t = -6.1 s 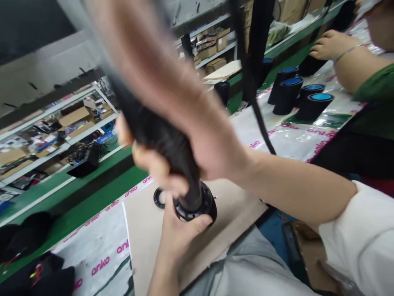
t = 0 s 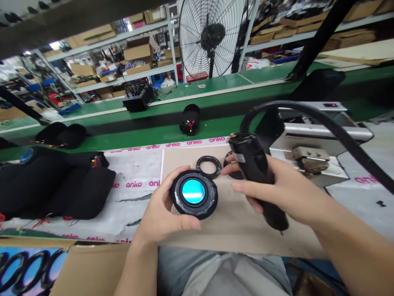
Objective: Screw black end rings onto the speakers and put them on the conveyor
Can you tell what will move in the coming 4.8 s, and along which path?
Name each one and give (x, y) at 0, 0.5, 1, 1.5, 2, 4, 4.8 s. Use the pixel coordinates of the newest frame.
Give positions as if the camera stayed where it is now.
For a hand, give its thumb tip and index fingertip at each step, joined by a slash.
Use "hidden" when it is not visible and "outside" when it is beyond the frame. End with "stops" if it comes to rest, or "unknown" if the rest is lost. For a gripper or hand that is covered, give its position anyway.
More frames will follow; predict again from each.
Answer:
black electric screwdriver: (259, 181) (236, 194) (236, 196) (237, 158) (275, 169) (252, 179) (235, 176)
black cylindrical speaker with blue ends: (194, 196) (195, 196) (185, 196) (198, 193) (202, 192) (209, 196) (207, 196)
black end ring: (234, 162) (234, 162) (234, 162) (236, 160) (239, 158) (209, 193) (209, 193)
left hand: (202, 228)/(187, 168) (204, 233)/(198, 168) (201, 199)/(165, 164) (217, 203)/(202, 166) (224, 199)/(216, 161) (228, 237)/(193, 156) (227, 245)/(194, 155)
right hand: (225, 183)/(227, 168) (211, 189)/(211, 177) (213, 191)/(211, 182) (235, 172)/(233, 150) (236, 170)/(245, 148) (227, 231)/(207, 166) (219, 217)/(220, 188)

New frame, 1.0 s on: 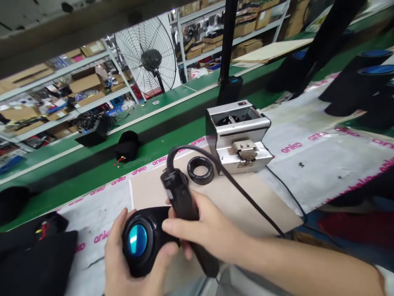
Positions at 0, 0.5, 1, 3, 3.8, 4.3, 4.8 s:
black electric screwdriver: (188, 220) (195, 168) (218, 175) (194, 199) (182, 200) (192, 190) (183, 195)
black cylindrical speaker with blue ends: (147, 238) (155, 233) (156, 231) (166, 231) (164, 233) stops
black end ring: (201, 169) (198, 169) (194, 170) (172, 222) (171, 222) (177, 216) (174, 217)
left hand: (164, 234)/(118, 209) (175, 235)/(155, 198) (181, 228)/(160, 193) (191, 273)/(145, 190) (188, 287)/(145, 188) outside/(151, 187) (192, 287)/(151, 189)
right hand: (156, 234)/(169, 210) (197, 183)/(191, 161) (187, 189)/(196, 159) (184, 270)/(160, 196) (174, 256)/(177, 214) (185, 248)/(189, 206) (174, 246)/(169, 197)

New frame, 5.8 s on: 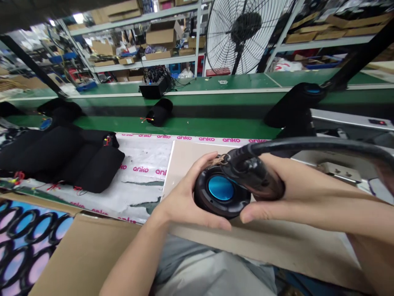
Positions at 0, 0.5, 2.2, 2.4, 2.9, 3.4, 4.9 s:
black electric screwdriver: (255, 175) (277, 164) (254, 178) (253, 179) (253, 183) (251, 186) (252, 196)
black cylindrical speaker with blue ends: (220, 192) (225, 191) (224, 193) (224, 193) (223, 194) (225, 196) (227, 205)
black end ring: (223, 190) (231, 186) (225, 189) (225, 190) (224, 190) (225, 193) (227, 201)
left hand: (233, 247)/(221, 153) (231, 251)/(219, 150) (229, 253)/(218, 151) (229, 252)/(220, 151) (233, 250)/(219, 148) (234, 253)/(223, 151) (251, 258)/(223, 159)
right hand: (240, 217)/(221, 173) (245, 213)/(226, 158) (231, 206)/(255, 193) (231, 207)/(253, 190) (232, 210)/(216, 158) (236, 215)/(218, 168) (237, 221)/(222, 175)

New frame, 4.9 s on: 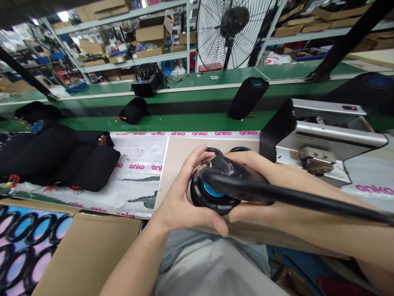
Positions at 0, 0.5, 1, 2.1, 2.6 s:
black electric screwdriver: (237, 181) (363, 154) hidden hidden hidden
black cylindrical speaker with blue ends: (214, 190) (217, 190) (271, 185) (289, 183) (286, 181)
black end ring: (215, 187) (217, 190) (271, 185) (290, 181) (287, 179)
left hand: (235, 233)/(211, 149) (239, 226)/(217, 161) (281, 207)/(274, 156) (326, 217)/(291, 152) (321, 212)/(280, 155)

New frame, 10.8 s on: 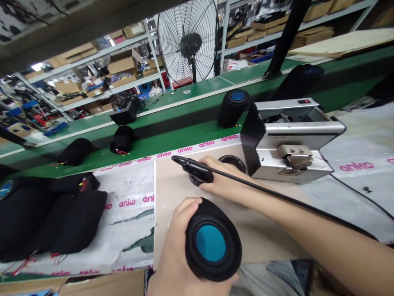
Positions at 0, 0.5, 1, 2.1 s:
black electric screwdriver: (197, 170) (237, 167) (221, 193) (232, 201)
black cylindrical speaker with blue ends: (213, 239) (201, 211) (199, 209) (197, 214)
black end ring: (198, 178) (204, 163) (200, 206) (199, 209)
left hand: (228, 270)/(194, 203) (224, 242)/(193, 181) (226, 244)/(185, 170) (228, 251)/(189, 182)
right hand: (202, 183)/(198, 167) (207, 182)/(205, 156) (211, 222)/(192, 178) (203, 212)/(196, 172)

